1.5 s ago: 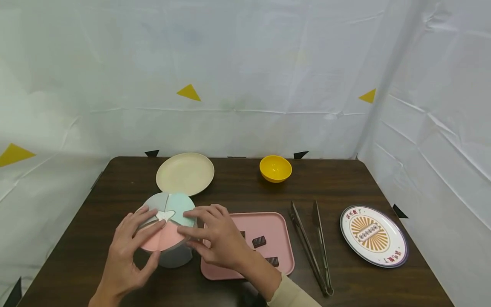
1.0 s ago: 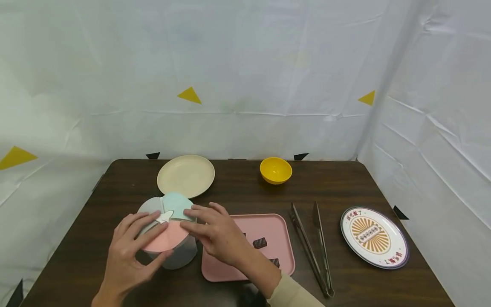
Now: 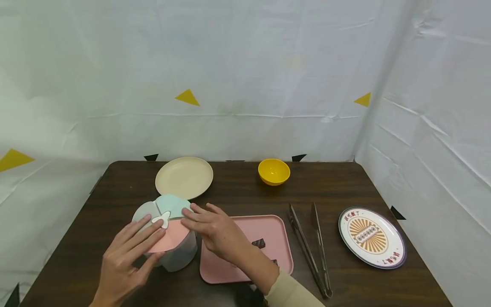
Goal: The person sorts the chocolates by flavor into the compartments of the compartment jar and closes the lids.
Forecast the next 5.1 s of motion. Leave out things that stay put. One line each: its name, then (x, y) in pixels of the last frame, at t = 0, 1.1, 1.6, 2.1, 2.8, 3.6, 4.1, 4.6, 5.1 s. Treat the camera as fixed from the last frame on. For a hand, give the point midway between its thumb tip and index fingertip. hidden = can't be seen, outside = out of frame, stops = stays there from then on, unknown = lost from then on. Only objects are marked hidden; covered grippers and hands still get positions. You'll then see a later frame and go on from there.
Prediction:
metal tongs: (314, 251) (314, 251) (314, 251) (314, 251) (311, 241) (312, 242) (319, 235) (300, 235) (290, 244)
left hand: (168, 239) (168, 221) (164, 217) stops
right hand: (194, 221) (192, 214) (193, 214) (218, 203) (304, 213) (311, 233) (316, 223) (292, 228) (282, 239)

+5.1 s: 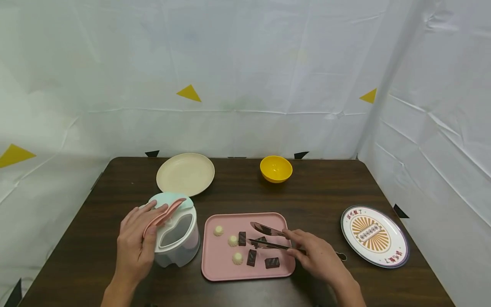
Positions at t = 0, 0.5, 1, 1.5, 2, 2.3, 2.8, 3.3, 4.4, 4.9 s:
metal tongs: (292, 243) (293, 245) (293, 243) (294, 237) (293, 241) (291, 236) (262, 224) (222, 225) (210, 229) (236, 219)
dark chocolate piece: (260, 242) (260, 241) (258, 238) (258, 234) (257, 237) (257, 230) (222, 217) (182, 220) hidden hidden
right hand: (284, 237) (285, 239) (286, 236) (286, 232) (285, 235) (284, 230) (261, 220) (224, 220) (214, 226) (238, 216)

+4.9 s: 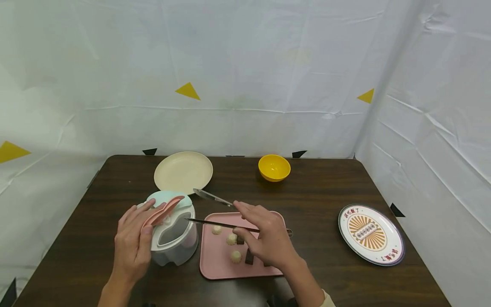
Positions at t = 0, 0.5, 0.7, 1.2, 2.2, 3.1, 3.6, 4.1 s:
metal tongs: (236, 217) (268, 227) (270, 232) (273, 238) (276, 231) (230, 225) (220, 229) (219, 230)
dark chocolate piece: (240, 239) (240, 239) (240, 239) (240, 239) (242, 225) (188, 219) (178, 222) hidden
right hand: (237, 215) (261, 223) (266, 229) (267, 233) (271, 227) (230, 222) (218, 225) (217, 226)

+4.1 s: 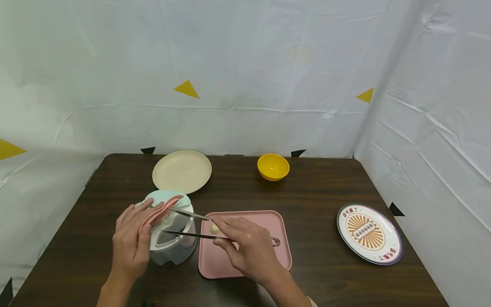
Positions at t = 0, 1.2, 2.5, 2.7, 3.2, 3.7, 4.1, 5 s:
metal tongs: (218, 230) (294, 245) (307, 253) (305, 248) (287, 232) (246, 222) (224, 225) (234, 223)
dark chocolate piece: (269, 260) (269, 260) (268, 248) (264, 241) (245, 220) (196, 217) (175, 220) hidden
right hand: (216, 225) (286, 239) (299, 248) (298, 243) (283, 228) (246, 221) (225, 221) (237, 222)

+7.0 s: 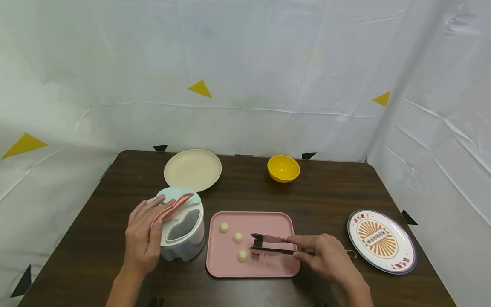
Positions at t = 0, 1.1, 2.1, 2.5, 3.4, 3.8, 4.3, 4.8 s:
metal tongs: (298, 247) (308, 238) (286, 229) (246, 229) (234, 229) (235, 230) (245, 229) (289, 230)
dark chocolate piece: (258, 243) (272, 222) (245, 211) (198, 215) (185, 220) (186, 222) hidden hidden
right hand: (289, 243) (300, 230) (282, 225) (250, 227) (232, 227) (233, 228) (245, 226) (283, 222)

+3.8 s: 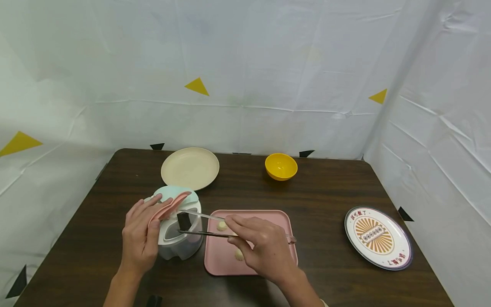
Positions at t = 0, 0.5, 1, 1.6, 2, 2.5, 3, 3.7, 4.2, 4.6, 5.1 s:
metal tongs: (232, 229) (243, 227) (287, 228) (323, 240) (325, 245) (324, 247) (325, 247) (324, 246) (325, 252) stops
right hand: (231, 227) (243, 224) (280, 220) (319, 227) (324, 231) (323, 231) (322, 232) (321, 222) (254, 210) (212, 206) (192, 205)

